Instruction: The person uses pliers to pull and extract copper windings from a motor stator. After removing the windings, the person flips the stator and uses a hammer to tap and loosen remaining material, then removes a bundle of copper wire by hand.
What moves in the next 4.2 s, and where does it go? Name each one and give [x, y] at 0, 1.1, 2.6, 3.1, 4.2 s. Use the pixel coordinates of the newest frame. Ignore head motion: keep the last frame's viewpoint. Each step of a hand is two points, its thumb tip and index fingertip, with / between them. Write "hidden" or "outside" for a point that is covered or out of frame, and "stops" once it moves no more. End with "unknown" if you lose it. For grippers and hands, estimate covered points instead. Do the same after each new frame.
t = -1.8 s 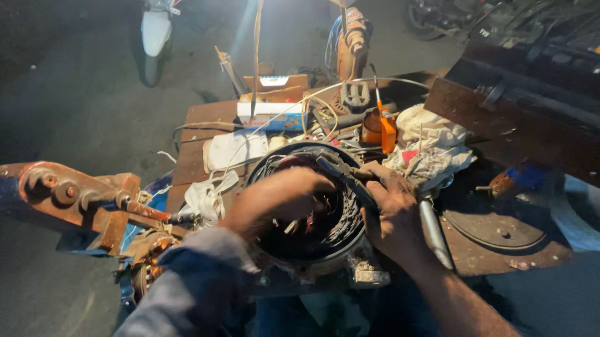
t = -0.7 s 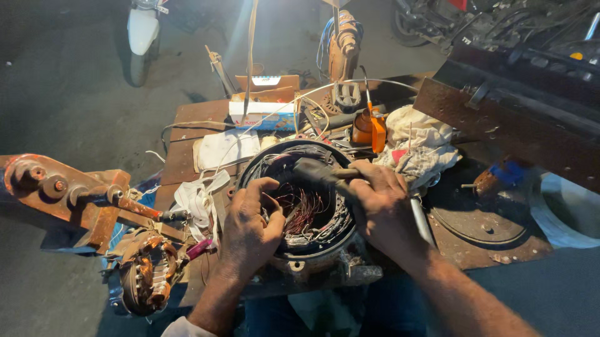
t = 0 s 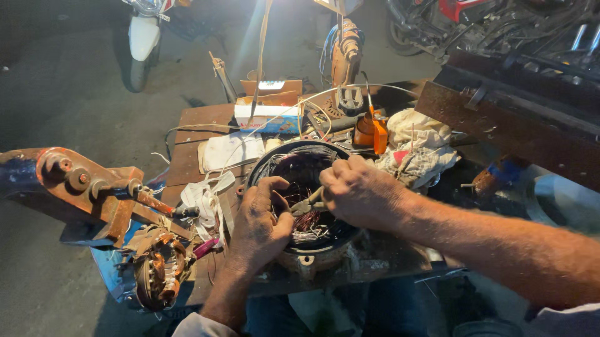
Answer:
metal pliers: [311, 203] [321, 188] [370, 159] [360, 162] [284, 197]
left hand: [286, 213]/[283, 184] [265, 185]/[253, 171] [311, 193]/[311, 191] [273, 222]/[278, 206] [248, 197]/[242, 172]
right hand: [337, 196]/[342, 189] [356, 187]/[356, 184] [378, 198]/[367, 180] [371, 195]/[370, 170] [313, 200]/[323, 195]

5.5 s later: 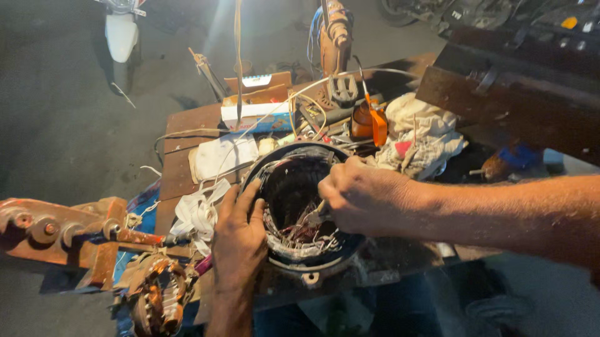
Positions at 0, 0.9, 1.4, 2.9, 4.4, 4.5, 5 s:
metal pliers: [317, 214] [300, 218] [284, 213] [321, 199] [302, 224] stops
round motor stator with windings in black housing: [302, 206] [306, 215] [313, 217] [306, 212] [310, 213] [311, 213] [315, 214]
left hand: [261, 203]/[255, 181] [262, 207]/[251, 185] [263, 211]/[251, 186] [292, 256]/[288, 246] [241, 245]/[227, 227] [254, 240]/[234, 218] [268, 234]/[243, 200]
right hand: [355, 203]/[361, 189] [334, 213]/[344, 204] [295, 182]/[297, 170] [353, 194]/[344, 179] [332, 206]/[330, 195] [330, 203]/[327, 191] [322, 198]/[329, 181]

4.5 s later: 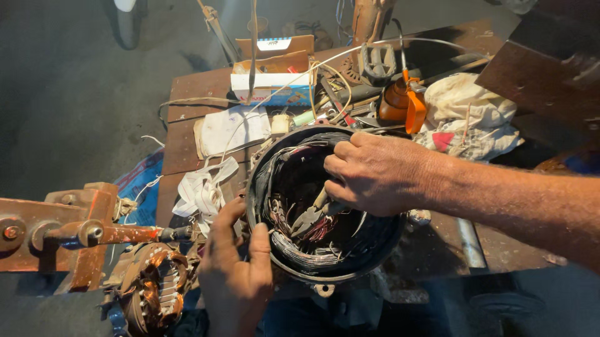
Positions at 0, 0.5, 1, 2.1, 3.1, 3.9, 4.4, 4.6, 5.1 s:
metal pliers: [314, 213] [312, 210] [323, 206] [334, 210] [335, 211] [327, 217] [338, 208] [343, 204] [353, 195]
round motor stator with windings in black housing: [324, 204] [328, 204] [330, 203] [327, 196] [333, 202] [331, 201] [349, 186] [354, 186] [344, 188]
left hand: [261, 229]/[240, 205] [276, 223]/[251, 184] [276, 229]/[269, 188] [313, 228]/[331, 173] [318, 224]/[314, 192] [311, 167]/[313, 159] [312, 161]/[327, 139] [321, 159]/[334, 139] [309, 169]/[325, 146]
right hand: [347, 194]/[344, 180] [338, 188]/[348, 170] [349, 176]/[356, 165] [363, 208]/[362, 194] [371, 204]/[373, 193] [359, 226]/[371, 215] [348, 225]/[353, 209] [345, 222]/[345, 209] [393, 204]/[404, 200]

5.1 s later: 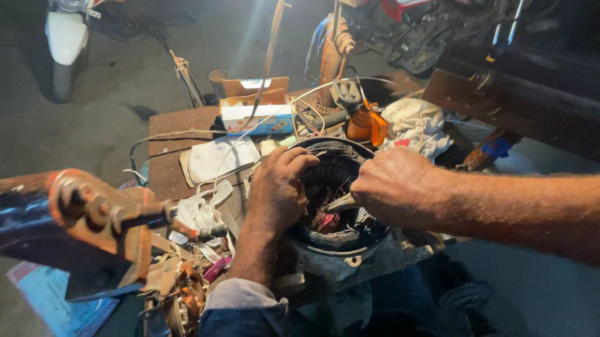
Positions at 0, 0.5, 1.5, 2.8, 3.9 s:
metal pliers: [343, 202] [339, 199] [324, 209] [378, 236] [405, 247]
round motor stator with windings in black housing: [335, 197] [319, 206] [314, 204] [301, 210] [307, 216]
left hand: [300, 185]/[314, 162] [260, 172]/[266, 152] [257, 174]/[265, 154] [285, 229]/[278, 221] [312, 220]/[316, 219]
right hand: [378, 202]/[385, 199] [379, 197]/[382, 186] [358, 203]/[366, 197] [370, 246]/[369, 225] [389, 246]/[384, 236]

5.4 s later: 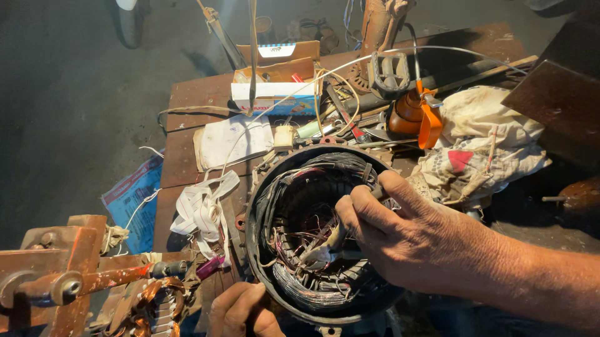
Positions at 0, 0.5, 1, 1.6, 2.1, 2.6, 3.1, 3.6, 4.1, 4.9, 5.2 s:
metal pliers: [328, 250] [327, 242] [342, 234] [318, 233] [352, 227] [345, 209] [318, 221] [349, 228] [369, 137] [321, 199] [315, 208]
round motor stator with windings in black housing: [328, 234] [327, 237] [334, 233] [329, 222] [326, 221] [332, 220] [328, 215] [331, 216] [330, 214] [325, 209] [323, 208]
left hand: [259, 301]/[256, 285] [260, 310]/[256, 294] [271, 306]/[262, 291] [266, 289]/[262, 273] [261, 295]/[258, 269] [272, 292]/[269, 265] [271, 283]/[267, 264] [273, 281]/[268, 263] [271, 277]/[269, 260] [265, 269]/[266, 253] [269, 269]/[268, 254]
right hand: [381, 244]/[370, 217] [369, 225]/[373, 213] [387, 209]/[384, 194] [369, 211]/[351, 181] [390, 209]/[399, 196] [401, 190]/[391, 174] [362, 218]/[365, 203] [396, 216]/[401, 201] [406, 205]/[385, 192] [363, 208]/[356, 191] [349, 213]/[356, 197]

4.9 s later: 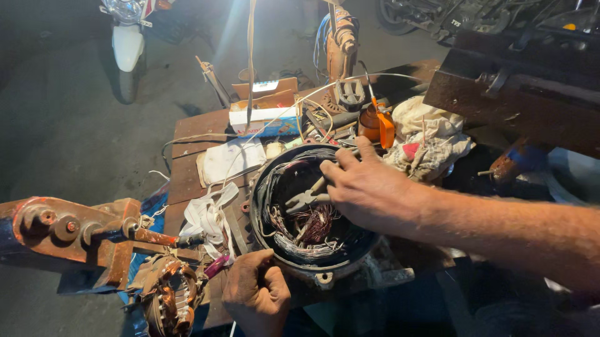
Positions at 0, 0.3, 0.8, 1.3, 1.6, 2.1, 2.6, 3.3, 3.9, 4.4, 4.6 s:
metal pliers: [310, 198] [307, 208] [326, 193] [305, 218] [312, 213] [314, 209] [335, 209] [312, 225] [310, 218] [334, 201] [315, 200]
round motor stator with windings in black housing: [315, 208] [313, 208] [318, 209] [315, 211] [314, 211] [317, 210] [319, 212] [324, 224] [324, 224] [324, 219] [320, 216]
left hand: [266, 266]/[266, 251] [270, 267]/[268, 252] [266, 274]/[264, 254] [266, 277]/[263, 257] [263, 275]/[260, 257] [269, 276]/[267, 254] [268, 279]/[266, 260] [268, 295]/[265, 278] [266, 287]/[255, 273] [268, 282]/[259, 266] [265, 278]/[263, 262]
right hand: [345, 200]/[339, 188] [335, 208]/[340, 194] [361, 186]/[362, 168] [340, 225]/[353, 216] [349, 220]/[362, 215] [350, 199]/[359, 192] [374, 203]/[370, 195] [349, 211]/[354, 200] [320, 195]/[324, 180] [367, 184]/[368, 178] [354, 184]/[352, 172]

